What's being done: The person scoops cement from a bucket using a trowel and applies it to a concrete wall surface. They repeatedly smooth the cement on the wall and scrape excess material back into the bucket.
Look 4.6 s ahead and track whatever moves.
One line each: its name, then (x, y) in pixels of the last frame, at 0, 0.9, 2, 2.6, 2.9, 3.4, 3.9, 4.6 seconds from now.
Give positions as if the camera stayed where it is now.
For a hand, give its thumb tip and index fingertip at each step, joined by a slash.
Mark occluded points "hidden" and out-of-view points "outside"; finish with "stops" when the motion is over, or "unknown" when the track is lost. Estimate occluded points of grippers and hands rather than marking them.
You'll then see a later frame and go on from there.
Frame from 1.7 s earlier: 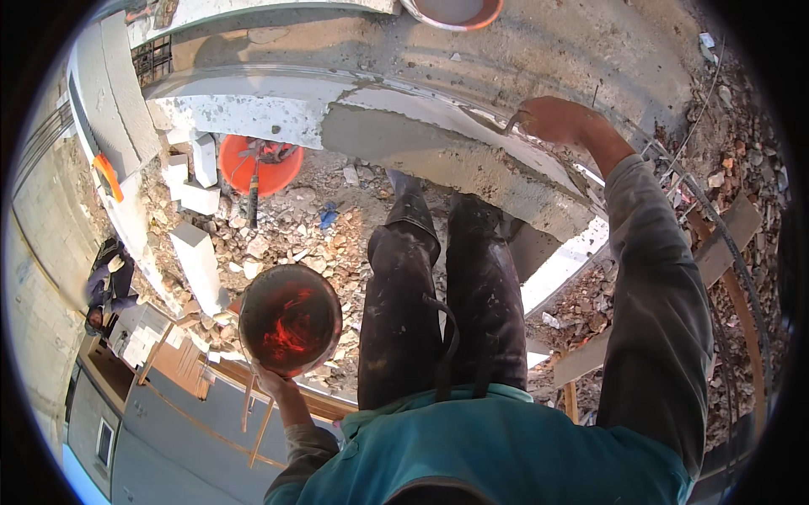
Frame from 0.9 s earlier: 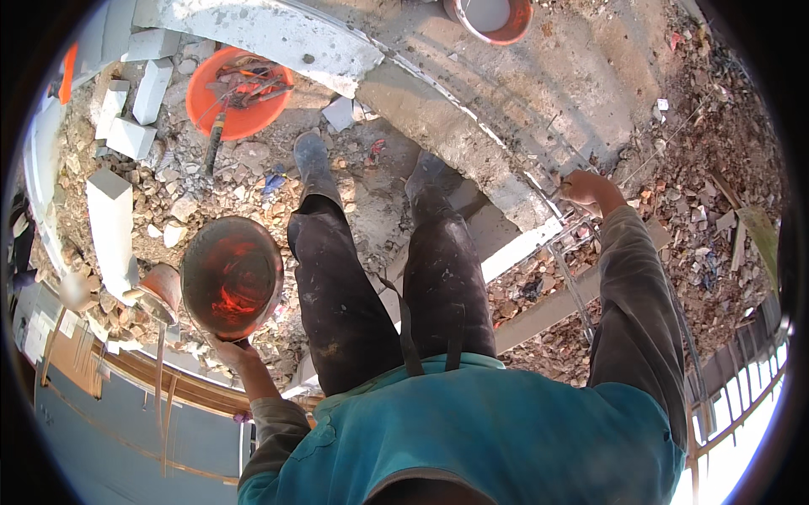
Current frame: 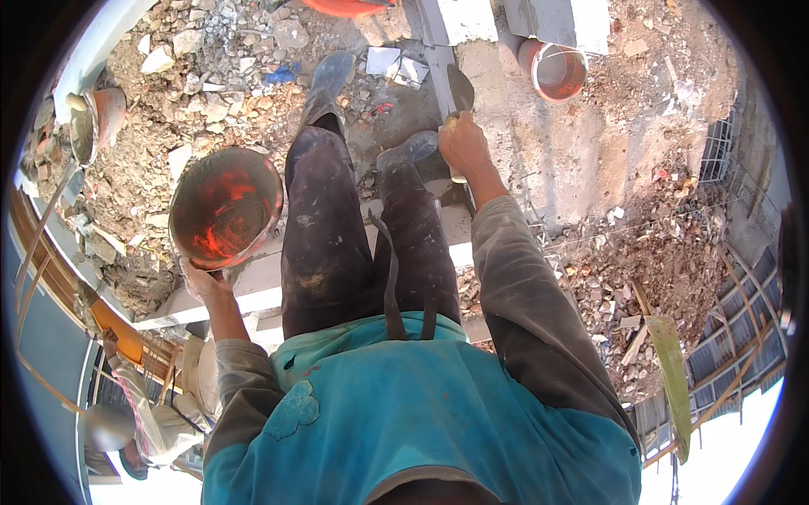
dark cement-stained orange bucket: (225, 208) (207, 187) outside stops
wooden-handled trowel: (460, 96) (529, 197) (481, 214) outside outside outside stops
orange mortar bucket with pale crusted rim: (95, 124) (95, 124) (95, 124) (94, 123) (115, 78) (216, 8) outside (236, 127)
large mortar-coated trowel: hidden (83, 115) (83, 115) (113, 109) (140, 73) (294, 24) outside (356, 53)
left hand: (182, 253)/(189, 247) (181, 221)/(192, 211) (104, 131)/(119, 127) (64, 173)/(73, 165) (58, 161)/(71, 131) unknown
right hand: (445, 132)/(461, 121) (510, 237)/(517, 236) (466, 265)/(485, 263) (448, 14)/(460, 25) (481, 30)/(508, 28) (394, 134)/(420, 68) (667, 314)/(709, 286) (509, 188)/(461, 101)

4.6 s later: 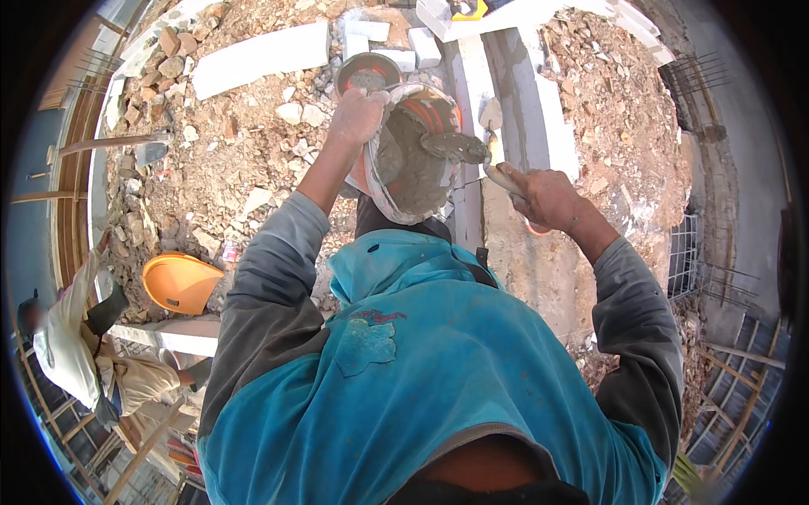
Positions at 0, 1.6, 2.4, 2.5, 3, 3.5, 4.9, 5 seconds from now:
orange mortar bucket with pale crusted rim: (410, 153) (393, 173) (391, 152) (390, 150) (401, 154) (403, 163) (516, 93) (529, 109)
large mortar-coated trowel: (463, 149) (394, 220) (398, 152) (401, 159) (401, 135) (402, 156) (534, 161) (527, 173)
left hand: (384, 94)/(376, 104) (328, 164)/(340, 163) (325, 147)/(333, 154) (322, 132)/(331, 135) (354, 124)/(361, 131) (349, 132)/(358, 135) (464, 51)/(476, 53) (483, 64)/(492, 68)
right hand: (518, 196)/(503, 163) (460, 251)/(443, 236) (450, 195)/(429, 188) (454, 201)/(440, 181) (454, 161)/(432, 136) (429, 216)/(422, 181) (579, 248)/(590, 225) (572, 247)/(575, 223)

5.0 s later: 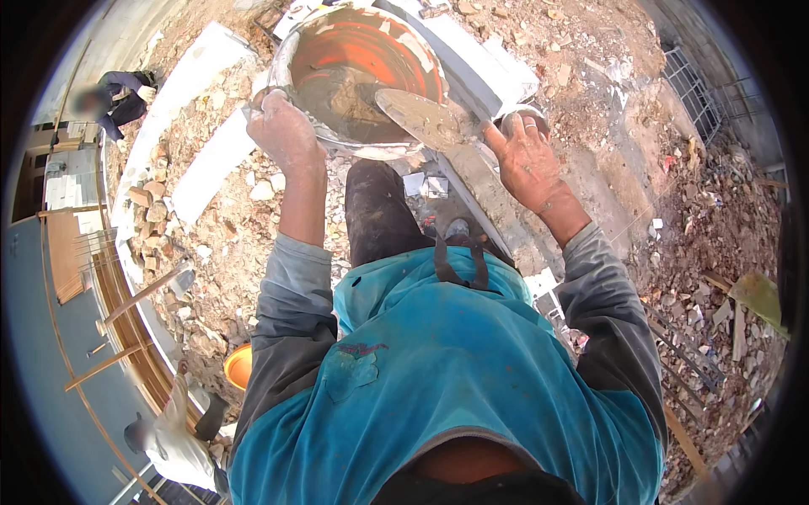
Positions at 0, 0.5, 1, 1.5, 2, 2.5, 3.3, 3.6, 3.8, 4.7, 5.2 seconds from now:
orange mortar bucket with pale crusted rim: (360, 80) (384, 69) (461, 78) (511, 132) (449, 148) (424, 139) (422, 142) (425, 140) (421, 141) (436, 146) (496, 144)
large mortar-coated trowel: (430, 121) (465, 136) (463, 131) (481, 173) (570, 268) (548, 266) (555, 260) (536, 251) (545, 251) (554, 265) (501, 172)
left hand: (276, 96)/(285, 91) (320, 73)/(330, 71) (419, 59)/(429, 60) (459, 110)/(460, 111) (421, 138)/(412, 122) (404, 125)/(384, 120) (400, 130)/(383, 121) (403, 124)/(386, 117) (396, 120)/(379, 116) (404, 118)/(394, 114) (471, 129)/(460, 122)
right hand: (515, 156)/(499, 132) (535, 177)/(525, 152) (527, 137)/(514, 122) (503, 215)/(498, 199) (593, 289)/(590, 278) (575, 290)/(575, 288) (585, 280)/(584, 277) (560, 261)/(559, 263) (569, 263)/(568, 260) (578, 276)/(576, 275) (536, 203)/(535, 192)

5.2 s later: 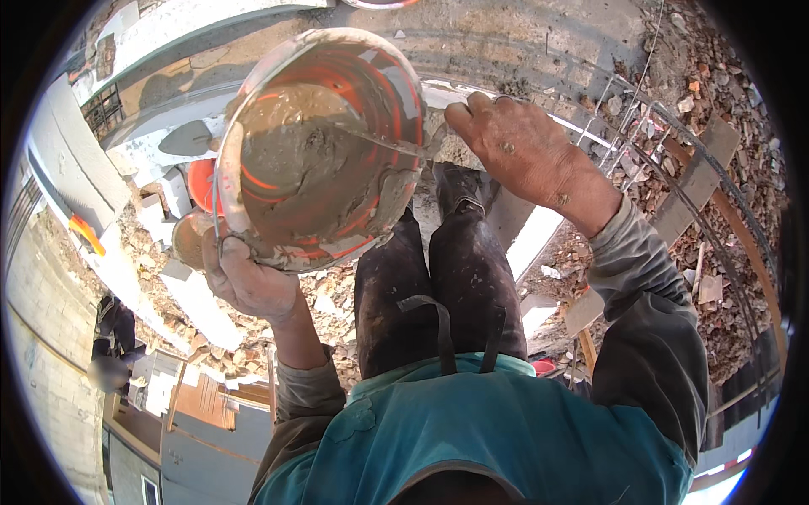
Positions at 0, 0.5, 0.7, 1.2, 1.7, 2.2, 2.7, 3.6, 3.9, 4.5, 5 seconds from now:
orange mortar bucket with pale crusted rim: (321, 149) (338, 130) (356, 125) (251, 197) (259, 235) (251, 229) (249, 232) (247, 231) (251, 228) (265, 222) (282, 180)
large mortar-coated trowel: (386, 143) (365, 189) (385, 192) (580, 114) (552, 127) (549, 121) (551, 121) (562, 132) (519, 103) (489, 80) (337, 196)
left hand: (257, 231)/(239, 230) (266, 213)/(260, 182) (261, 208)/(251, 184) (214, 287)/(197, 286) (220, 303)/(205, 301) (214, 299)/(199, 298) (208, 306)/(201, 297) (210, 297)/(197, 293) (205, 298)/(197, 292) (211, 311)/(203, 294) (241, 272)/(248, 253)
right hand: (489, 137)/(473, 117) (456, 176)/(422, 147) (468, 196)/(446, 175) (632, 120)/(622, 104) (595, 127)/(596, 129) (574, 124)/(572, 124) (572, 114)/(573, 118) (588, 126)/(587, 126) (565, 105)/(562, 104) (546, 95)/(535, 81) (389, 162)/(368, 151)

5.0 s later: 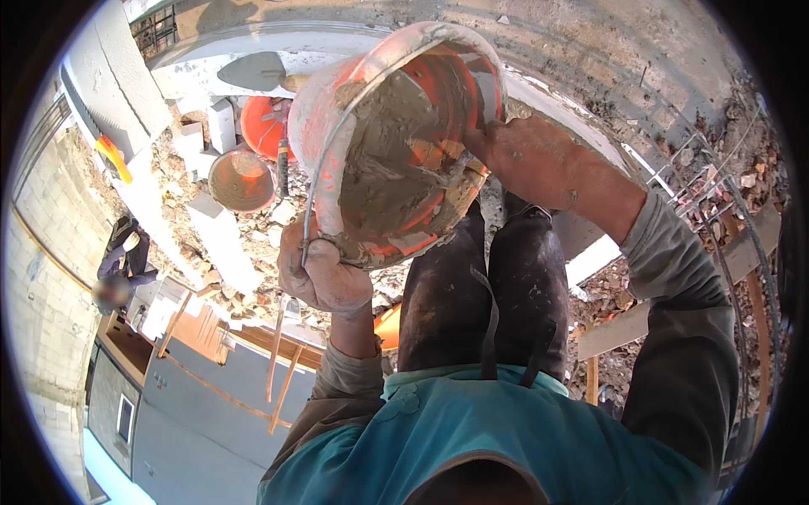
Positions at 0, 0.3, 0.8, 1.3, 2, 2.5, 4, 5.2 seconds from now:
orange mortar bucket with pale crusted rim: (396, 143) (378, 136) (292, 124) (278, 139) (281, 142) (279, 146) (278, 159) (275, 157)
large mortar-coated trowel: (436, 174) (405, 208) (625, 135) (611, 132) (562, 103) (585, 120) (548, 89) (607, 116)
left hand: (318, 238)/(328, 215) (302, 230)/(302, 228) (207, 222)/(201, 212) (232, 211)/(205, 227) (237, 211)/(212, 220) (229, 218)/(209, 223) (226, 224)/(208, 224) (220, 223)/(201, 220)
right hand: (504, 159)/(483, 139) (502, 205)/(474, 176) (671, 159)/(665, 138) (654, 154)/(646, 146) (605, 111)/(599, 105) (621, 138)/(619, 132) (614, 104)/(598, 89) (652, 143)/(644, 135)

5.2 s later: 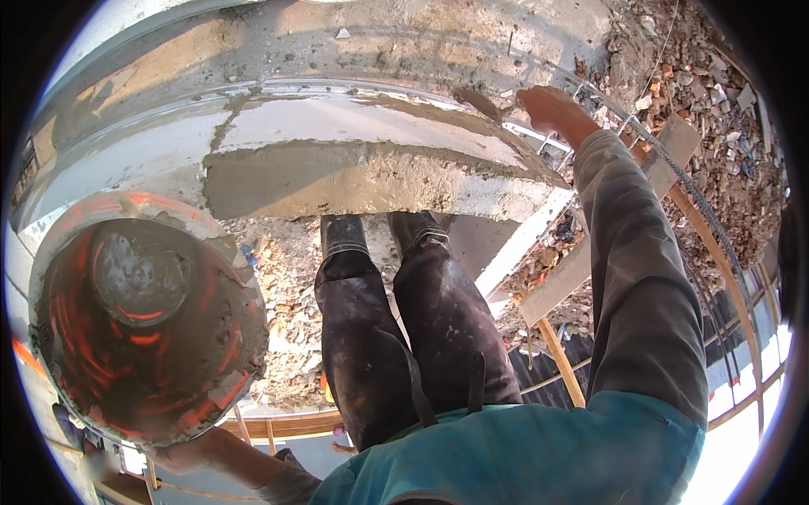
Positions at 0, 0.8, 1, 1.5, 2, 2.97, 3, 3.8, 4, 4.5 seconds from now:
orange mortar bucket with pale crusted rim: (149, 318) (155, 307) (158, 307) (132, 363) (130, 388) (128, 354) (130, 350) (156, 316) (156, 311) (160, 292)
large mortar-coated trowel: (480, 104) (346, 101) (400, 79) (413, 52) (399, 65) (388, 70) (387, 74) (365, 101) (382, 105) (194, 218)
left hand: (142, 419)/(125, 417) (143, 430)/(133, 409) (148, 434)/(137, 411) (149, 426)/(142, 425) (149, 422)/(142, 419) (150, 431)/(142, 421) (151, 432)/(142, 421) (150, 411)/(143, 394) (148, 408)/(141, 395) (146, 393)/(149, 380)
right hand: (538, 116)/(527, 109) (429, 83)/(406, 71) (470, 84)/(454, 68) (460, 59)/(450, 46) (442, 63)/(432, 54) (435, 77)/(425, 66) (436, 78)/(426, 67) (421, 78)/(404, 73) (454, 96)/(439, 89) (381, 124)/(305, 84)

